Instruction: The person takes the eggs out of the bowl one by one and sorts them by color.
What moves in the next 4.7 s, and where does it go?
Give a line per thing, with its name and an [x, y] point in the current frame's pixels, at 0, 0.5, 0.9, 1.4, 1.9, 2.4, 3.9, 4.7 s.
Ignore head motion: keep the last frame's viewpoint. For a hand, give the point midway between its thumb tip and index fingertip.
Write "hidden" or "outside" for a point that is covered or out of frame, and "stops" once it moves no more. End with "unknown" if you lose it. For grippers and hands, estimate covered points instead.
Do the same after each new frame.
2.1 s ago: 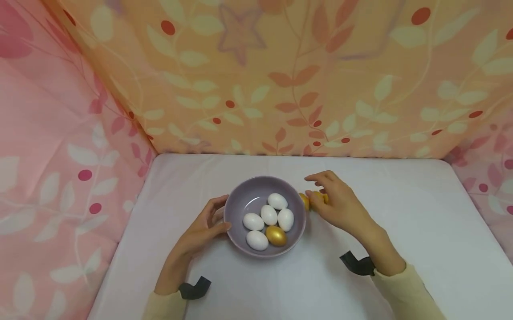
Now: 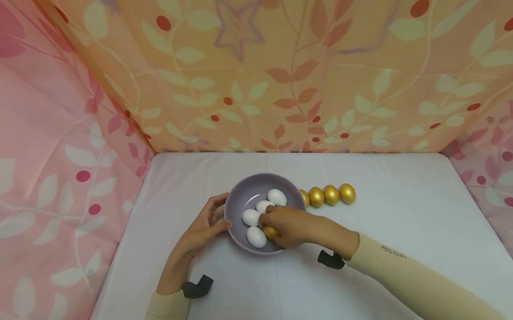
golden egg: [272, 231] [279, 216] [287, 208] [300, 199] [320, 191] [345, 186] [362, 193] [361, 191]
right hand: [269, 235] [276, 221] [284, 212] [297, 202] [319, 192] [342, 186] [360, 192] [362, 190]

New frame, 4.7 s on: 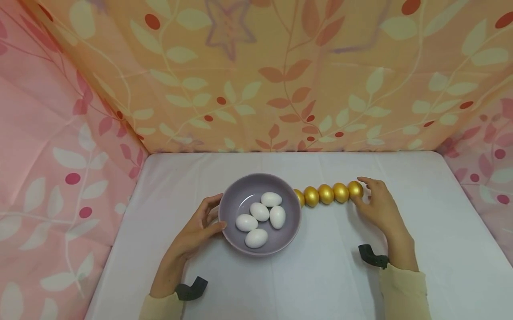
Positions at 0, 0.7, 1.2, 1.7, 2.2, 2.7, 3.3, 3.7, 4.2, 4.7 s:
white egg: [271, 199] [271, 199] [271, 199] [271, 199] [267, 198] [264, 199] [266, 195] [281, 195] [307, 206] [312, 223]
right hand: [356, 189] [327, 181] [286, 185] [266, 191] [262, 204] [260, 203] [262, 198] [277, 198] [306, 207] [311, 223]

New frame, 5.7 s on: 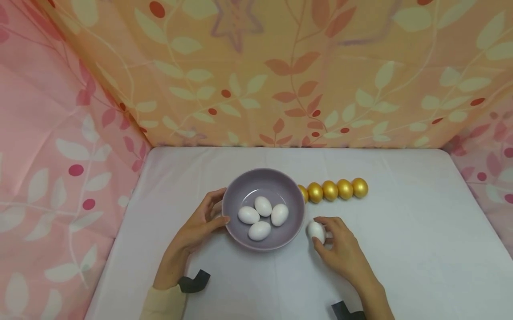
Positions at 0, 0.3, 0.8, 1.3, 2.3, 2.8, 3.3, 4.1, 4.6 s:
white egg: [263, 206] [263, 206] [263, 206] [263, 206] [263, 206] [256, 208] [254, 207] [267, 200] [287, 199]
right hand: [314, 232] [316, 229] [315, 213] [301, 203] [256, 206] [254, 209] [251, 210] [263, 203] [284, 201]

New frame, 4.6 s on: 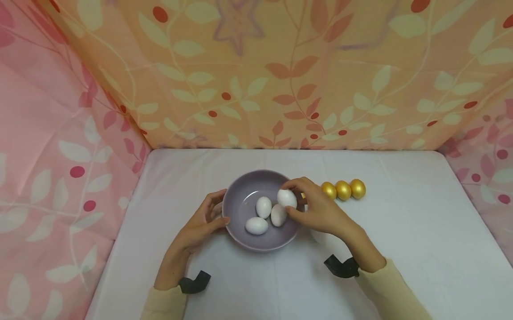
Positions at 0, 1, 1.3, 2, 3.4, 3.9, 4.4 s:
white egg: [287, 199] [334, 217] [335, 223] [335, 229] hidden [333, 236] hidden
right hand: [284, 201] [332, 218] [333, 223] [332, 229] [315, 206] [288, 202] [263, 201]

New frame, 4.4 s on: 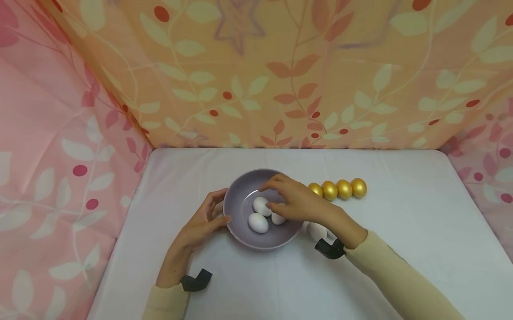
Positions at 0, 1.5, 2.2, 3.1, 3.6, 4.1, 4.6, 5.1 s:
white egg: [262, 206] [255, 205] [259, 201] [293, 198] [324, 203] [343, 211] [351, 221] [350, 223]
right hand: [263, 200] [250, 209] [256, 204] [292, 201] [323, 205] [342, 212] [350, 220] [348, 222]

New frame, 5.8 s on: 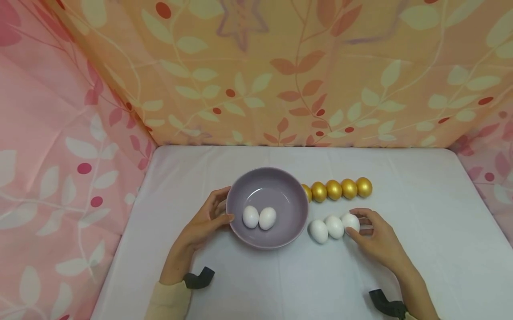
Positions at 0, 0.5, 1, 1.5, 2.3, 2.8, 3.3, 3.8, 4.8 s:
white egg: [267, 218] [267, 218] [267, 218] [267, 218] [267, 218] [262, 217] [258, 210] [257, 206] [279, 202]
right hand: [349, 222] [351, 219] [349, 210] [315, 199] [264, 213] [259, 218] [257, 216] [257, 215] [277, 205]

